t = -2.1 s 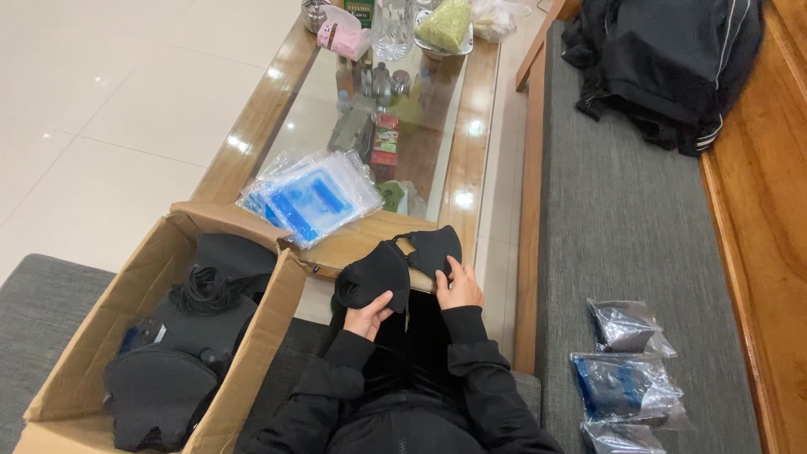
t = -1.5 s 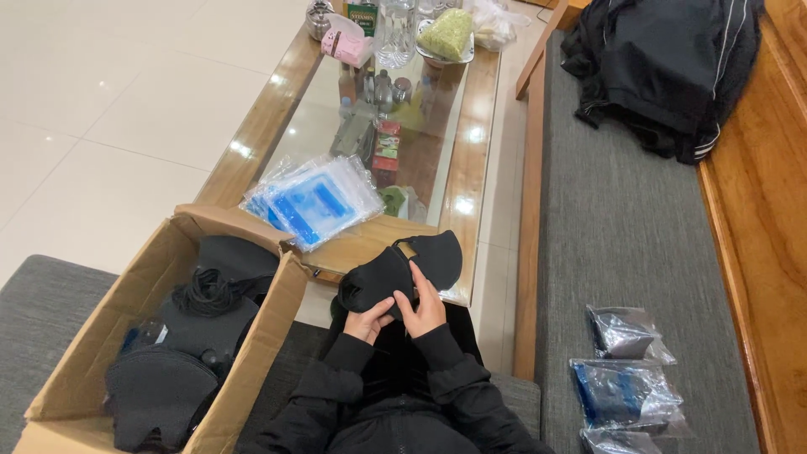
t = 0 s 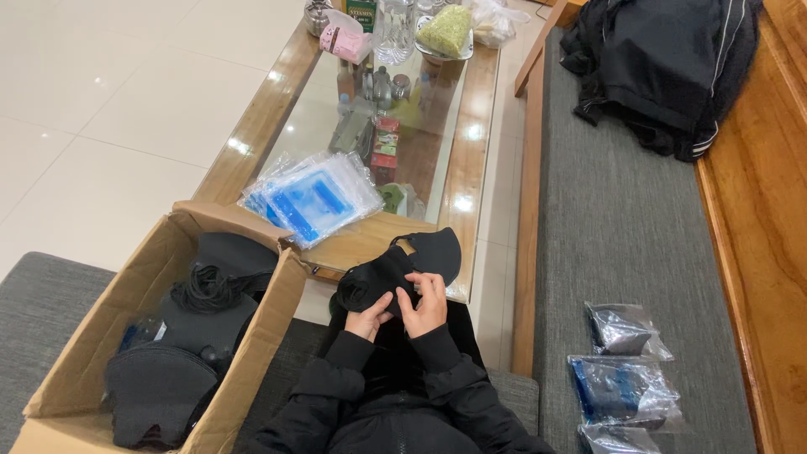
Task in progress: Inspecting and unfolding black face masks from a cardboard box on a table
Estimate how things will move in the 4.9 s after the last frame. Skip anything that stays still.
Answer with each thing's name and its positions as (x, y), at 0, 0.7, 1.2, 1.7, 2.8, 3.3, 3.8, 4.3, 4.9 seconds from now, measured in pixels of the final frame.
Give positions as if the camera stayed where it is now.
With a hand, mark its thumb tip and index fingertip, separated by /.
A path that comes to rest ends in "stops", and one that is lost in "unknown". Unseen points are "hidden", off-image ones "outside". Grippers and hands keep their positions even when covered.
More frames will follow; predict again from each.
black face mask: hidden (380, 273) (430, 250) (433, 253) (437, 251) (437, 251) (437, 251) (437, 251) hidden
black face mask: hidden hidden hidden hidden hidden hidden hidden (381, 274) (432, 253)
right hand: (399, 288)/(406, 277) (401, 287)/(404, 281) (442, 265)/(446, 264) (449, 265)/(461, 259) (430, 273)/(435, 260) (398, 292)/(411, 260) (397, 292)/(399, 282) (403, 285)/(406, 278) (448, 263)/(455, 260)

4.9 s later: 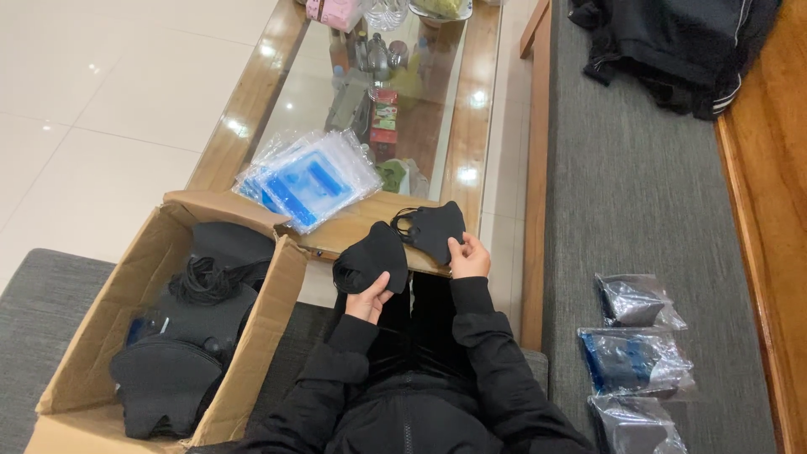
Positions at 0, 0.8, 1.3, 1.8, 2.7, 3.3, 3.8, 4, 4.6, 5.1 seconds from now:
black face mask: hidden hidden hidden hidden hidden (382, 261) (440, 227) stops
right hand: (452, 240)/(460, 236) (438, 247)/(449, 234) (433, 251)/(435, 240) (405, 275)/(420, 247) (404, 278)/(407, 265) (411, 270)/(411, 265) (451, 244)/(453, 243) (454, 243)/(457, 241) (444, 248)/(453, 236) (431, 250)/(435, 238)

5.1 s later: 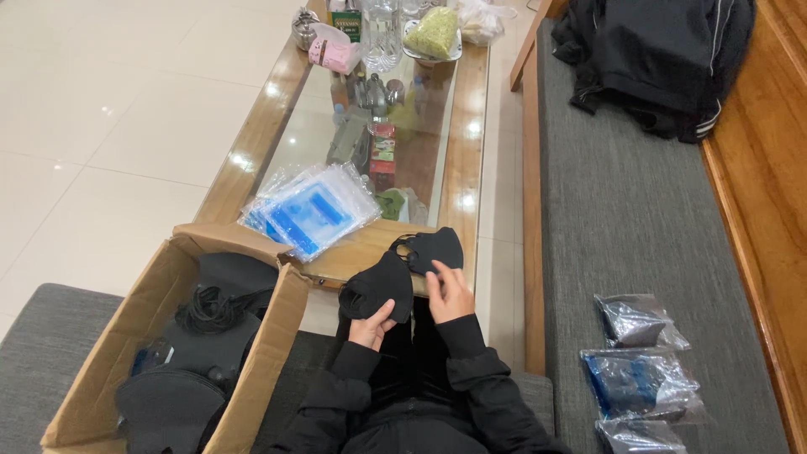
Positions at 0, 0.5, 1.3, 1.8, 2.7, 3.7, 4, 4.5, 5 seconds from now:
stack of black face masks: (377, 289) (377, 286) (379, 295) (375, 292) (373, 287) (378, 290) (381, 290) (383, 295) (385, 303)
black face mask: hidden hidden hidden (376, 285) (434, 251) (437, 253) stops
left hand: (394, 303)/(384, 288) (394, 299)/(383, 285) (405, 304)/(383, 289) (394, 299)/(382, 289) (386, 298)/(381, 286) (395, 304)/(385, 290) (396, 302)/(387, 287) (401, 306)/(387, 290) (414, 315)/(392, 297)
right hand: (429, 275)/(433, 263) (400, 298)/(409, 269) (402, 277)/(402, 267) (398, 291)/(400, 287) (449, 269)/(450, 268) (440, 276)/(444, 264) (399, 297)/(414, 266) (404, 296)/(417, 264) (412, 285)/(414, 273)

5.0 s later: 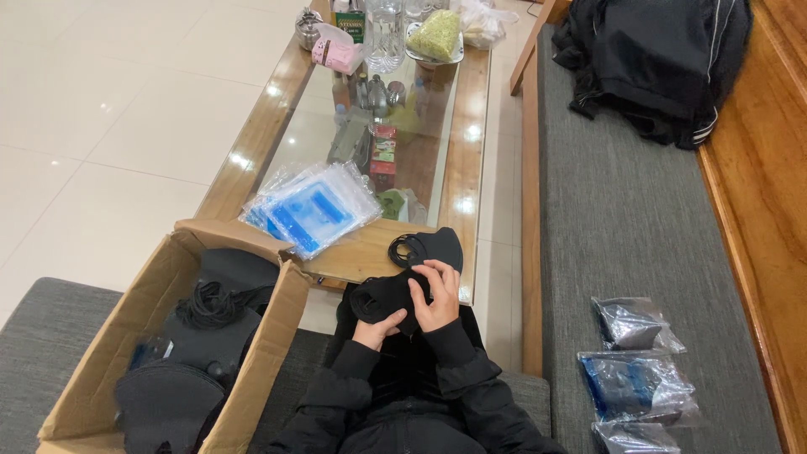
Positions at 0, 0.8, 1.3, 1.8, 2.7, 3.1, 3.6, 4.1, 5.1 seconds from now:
stack of black face masks: (383, 298) (376, 285) (373, 290) (371, 283) (376, 287) (381, 286) (380, 288) (381, 293) (376, 283)
black face mask: hidden (371, 281) (391, 270) (434, 249) stops
left hand: (412, 310)/(390, 293) (394, 298)/(382, 286) (393, 299)/(386, 288) (384, 295)/(378, 284) (394, 301)/(383, 283) (398, 303)/(388, 286) (400, 302)/(388, 287) (404, 306)/(388, 291) (394, 298)/(385, 287)
right hand: (410, 280)/(412, 268) (397, 297)/(399, 292) (418, 279)/(417, 276) (446, 269)/(444, 269) (438, 274)/(444, 261) (403, 287)/(414, 261) (405, 292)/(416, 262) (408, 281)/(414, 255) (400, 293)/(401, 287)

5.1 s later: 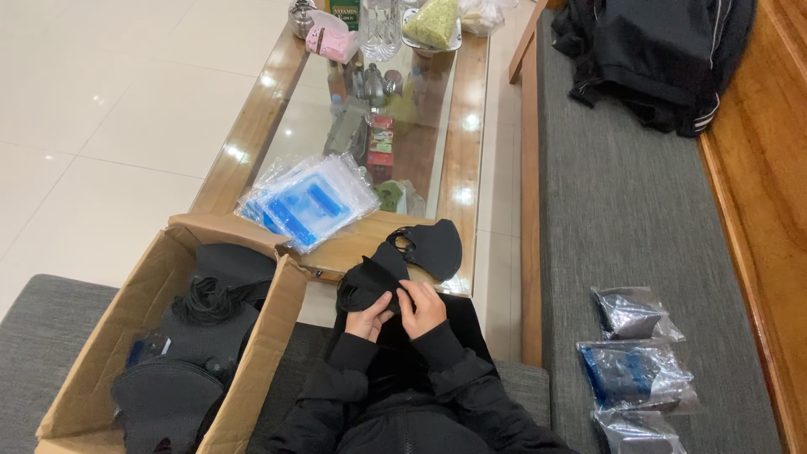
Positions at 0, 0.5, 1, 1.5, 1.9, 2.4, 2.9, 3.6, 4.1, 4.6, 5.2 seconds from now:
black face mask: (369, 279) (426, 242) (434, 245) (434, 244) (435, 245) (435, 245) (435, 245) (435, 245) (435, 245) hidden hidden
black face mask: hidden hidden hidden hidden hidden hidden hidden hidden (379, 273) (430, 243) (432, 244)
right hand: (398, 289)/(399, 282) (436, 262)/(440, 259) (448, 259)/(458, 257) (438, 266)/(446, 254) (425, 266)/(430, 253) (400, 286)/(410, 255) (404, 275)/(406, 248) (400, 281)/(403, 275) (405, 282)/(405, 277) (443, 260)/(444, 259) (438, 262)/(451, 249)

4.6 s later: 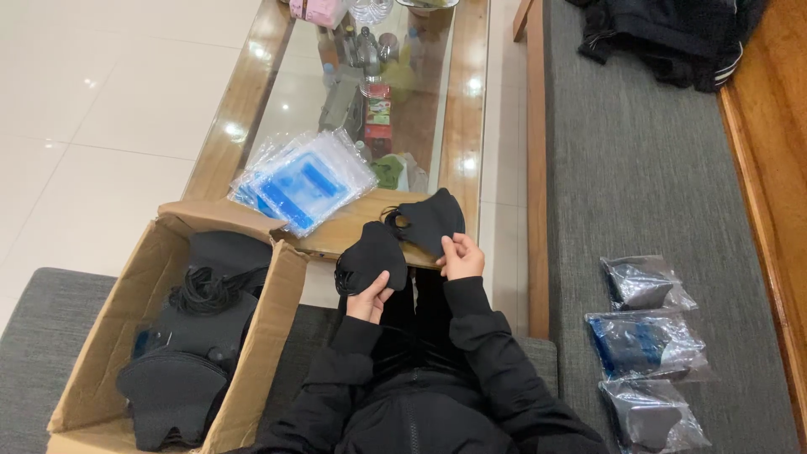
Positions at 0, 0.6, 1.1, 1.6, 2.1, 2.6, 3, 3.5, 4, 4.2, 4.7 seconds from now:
black face mask: hidden hidden hidden hidden hidden hidden hidden (369, 260) (427, 219) (435, 222) (434, 222)
left hand: (388, 269)/(379, 262) (391, 275)/(382, 268) (396, 277)/(385, 269) (397, 274)/(385, 260) (402, 282)/(392, 269) (412, 284)/(395, 268) (408, 282)/(390, 266) (397, 275)/(385, 265) (387, 272)/(379, 264) stops
right hand: (446, 238)/(447, 236) (441, 240)/(454, 225) (436, 245)/(446, 229) (397, 265)/(408, 235) (404, 260)/(413, 229) (407, 253)/(405, 243) (401, 260)/(404, 256) (398, 269)/(401, 262) (436, 242)/(438, 242) (447, 239)/(449, 237) (445, 239)/(460, 226)

